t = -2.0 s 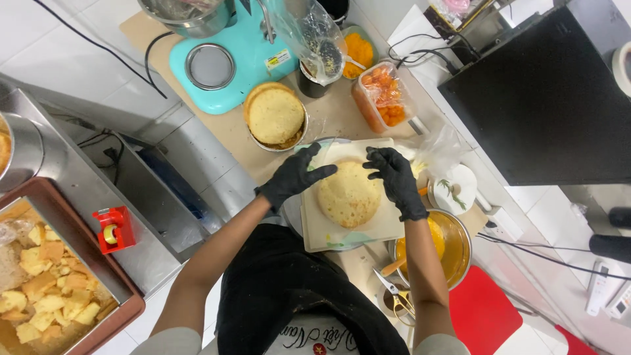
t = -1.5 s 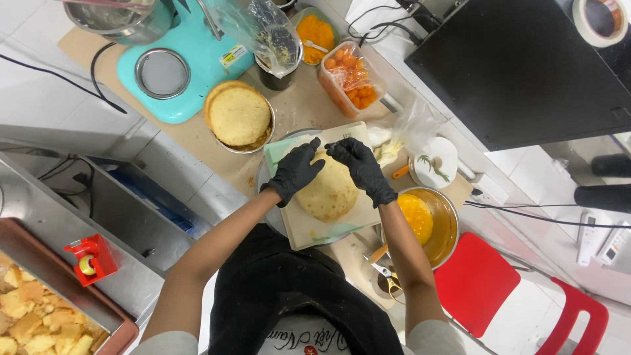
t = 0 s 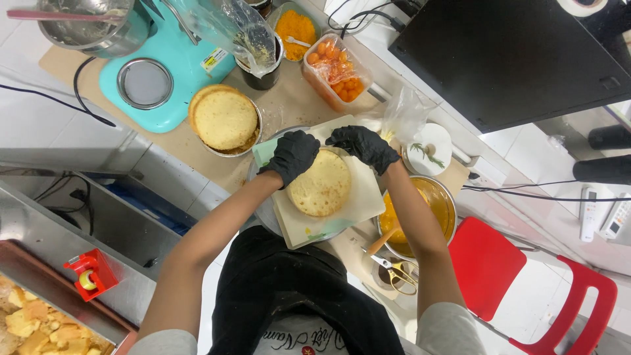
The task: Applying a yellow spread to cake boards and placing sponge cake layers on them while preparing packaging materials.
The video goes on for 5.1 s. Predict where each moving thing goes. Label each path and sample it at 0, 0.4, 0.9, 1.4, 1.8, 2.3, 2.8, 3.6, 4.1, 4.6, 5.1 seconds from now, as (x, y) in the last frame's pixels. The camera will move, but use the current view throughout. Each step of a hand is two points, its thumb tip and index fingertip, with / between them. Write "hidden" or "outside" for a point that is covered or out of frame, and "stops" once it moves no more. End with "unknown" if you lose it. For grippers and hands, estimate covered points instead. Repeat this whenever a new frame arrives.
left hand: (315, 150)/(312, 150) (310, 148)/(306, 148) (303, 146)/(298, 150) (299, 146)/(292, 150) (296, 152)/(291, 156) (308, 150)/(305, 149) (312, 151)/(306, 151) (308, 149)/(304, 151) (310, 148)/(306, 139) (312, 145)/(308, 146) (292, 160)/(284, 150)
right hand: (340, 142)/(331, 139) (335, 135)/(328, 140) (344, 139)/(338, 135) (358, 155)/(354, 152) (365, 178)/(359, 176) (363, 195)/(357, 192) (375, 160)/(364, 160) (320, 146)/(323, 150) (335, 151)/(345, 152) (335, 140)/(330, 136) (329, 156)/(330, 136)

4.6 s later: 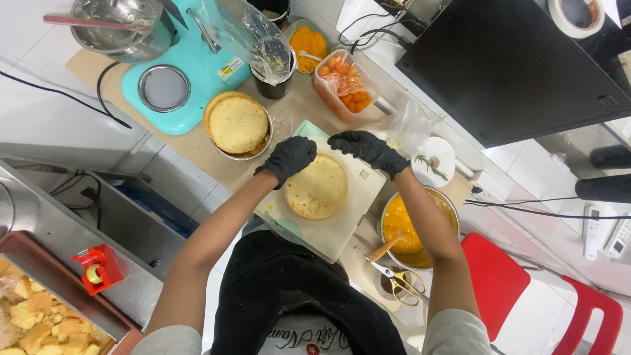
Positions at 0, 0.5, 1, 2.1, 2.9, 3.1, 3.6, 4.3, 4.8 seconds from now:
red tape dispenser: (98, 268) (98, 268) (98, 268) (99, 271) (149, 303) (136, 320) (104, 349) (58, 299) (38, 326)
square cream and green cake board: (318, 190) (318, 187) (314, 188) (315, 183) (315, 183) (315, 183) (315, 183) (315, 183) (290, 196)
round sponge cake layer with clear collar: (315, 186) (317, 182) (311, 181) (312, 180) (312, 180) (312, 180) (312, 180) (312, 180) (286, 194)
left hand: (314, 151)/(311, 152) (294, 163)/(287, 154) (286, 179)/(275, 156) (130, 268)/(67, 283) (159, 307)/(162, 275) (151, 322)/(157, 286) (130, 345)/(139, 304) (85, 299)/(56, 299) (149, 274)/(129, 258)
right hand: (337, 146)/(332, 142) (330, 161)/(333, 142) (330, 209)/(329, 182) (270, 296)/(257, 281) (178, 296)/(176, 279) (175, 313)/(175, 305) (171, 335)/(168, 331) (245, 288)/(239, 281) (275, 249)/(271, 241)

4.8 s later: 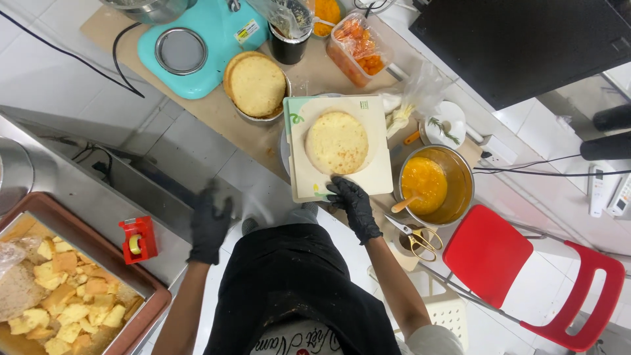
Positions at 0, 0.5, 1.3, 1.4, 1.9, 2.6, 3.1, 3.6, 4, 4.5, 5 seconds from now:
red tape dispenser: (138, 239) (138, 239) (138, 239) (138, 239) (138, 239) (238, 216) (249, 217) (253, 220) (159, 218) (142, 230) (142, 230)
square cream and green cake board: (338, 147) (340, 146) (345, 143) (346, 144) (343, 147) (343, 147) (343, 147) (343, 147) (343, 147) (343, 139) (345, 134)
round sponge cake layer with clear collar: (337, 143) (338, 143) (347, 140) (349, 140) (347, 139) (347, 139) (347, 139) (347, 139) (347, 139) (354, 133) (357, 129)
left hand: (232, 203)/(214, 186) (334, 177)/(318, 181) (318, 174)/(303, 170) (320, 166)/(301, 169) (220, 189)/(180, 176) (243, 226)/(229, 197) (246, 226)/(249, 196) (258, 235)/(256, 203) (178, 222)/(150, 214) (282, 194)/(281, 178) (332, 183)/(328, 165)
right hand: (341, 184)/(335, 179) (343, 182)/(330, 180) (333, 195)/(324, 184) (327, 195)/(317, 186) (308, 210)/(296, 202) (251, 226)/(235, 203) (276, 216)/(269, 199) (283, 220)/(272, 206) (315, 208)/(307, 204) (335, 196)/(329, 191) (373, 190)/(365, 186)

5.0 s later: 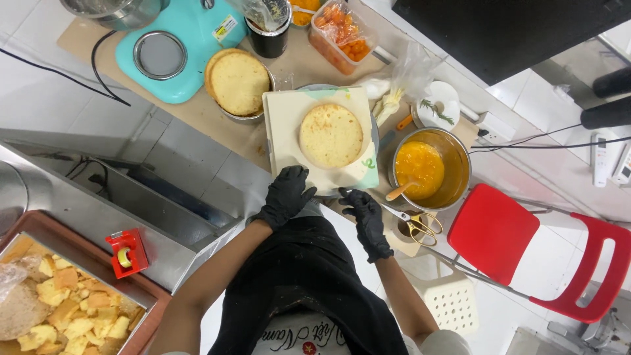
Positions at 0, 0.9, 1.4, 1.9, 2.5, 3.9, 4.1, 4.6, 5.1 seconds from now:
red tape dispenser: (127, 252) (127, 252) (127, 252) (127, 252) (127, 252) (127, 252) (127, 252) (178, 238) (223, 239)
left hand: (314, 190)/(309, 172) (321, 175)/(301, 179) (317, 175)/(297, 176) (303, 178)/(291, 167) (293, 172)/(286, 161) (261, 196)/(251, 177) (173, 228)/(144, 221) (189, 248)/(165, 236) (227, 249)/(219, 224)
right hand: (357, 194)/(349, 190) (328, 176)/(317, 176) (314, 207)/(301, 202) (355, 179)/(356, 164) (328, 195)/(348, 173) (328, 204)/(321, 191) (315, 217)/(306, 203) (249, 253)/(235, 238) (238, 239)/(231, 227)

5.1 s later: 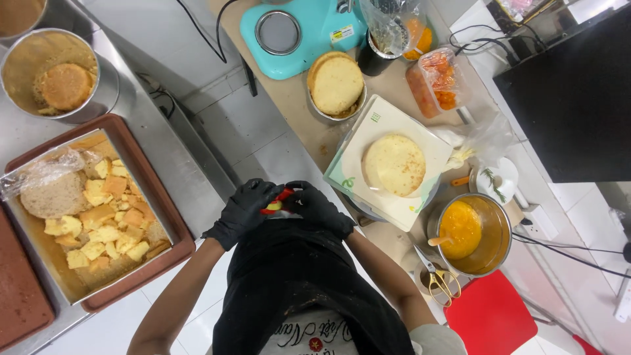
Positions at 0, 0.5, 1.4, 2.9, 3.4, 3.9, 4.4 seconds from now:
red tape dispenser: (277, 202) (284, 203) (172, 170) (161, 169) stops
square cream and green cake board: (388, 163) (388, 163) (388, 163) (378, 152) (385, 157) (386, 153) (392, 150)
round sponge cake layer with clear collar: (393, 166) (393, 166) (393, 166) (381, 157) (387, 160) (385, 156) (390, 153)
left hand: (275, 212)/(280, 187) (282, 219)/(289, 187) (198, 179)/(162, 168) (366, 187)/(348, 183) (366, 193)/(349, 178) (359, 190)/(352, 173) (354, 160)/(350, 147)
right hand: (288, 208)/(285, 196) (322, 208)/(312, 205) (353, 207)/(349, 201) (363, 200)/(359, 186) (372, 216)/(355, 206) (409, 224)/(387, 215) (397, 220)/(394, 217)

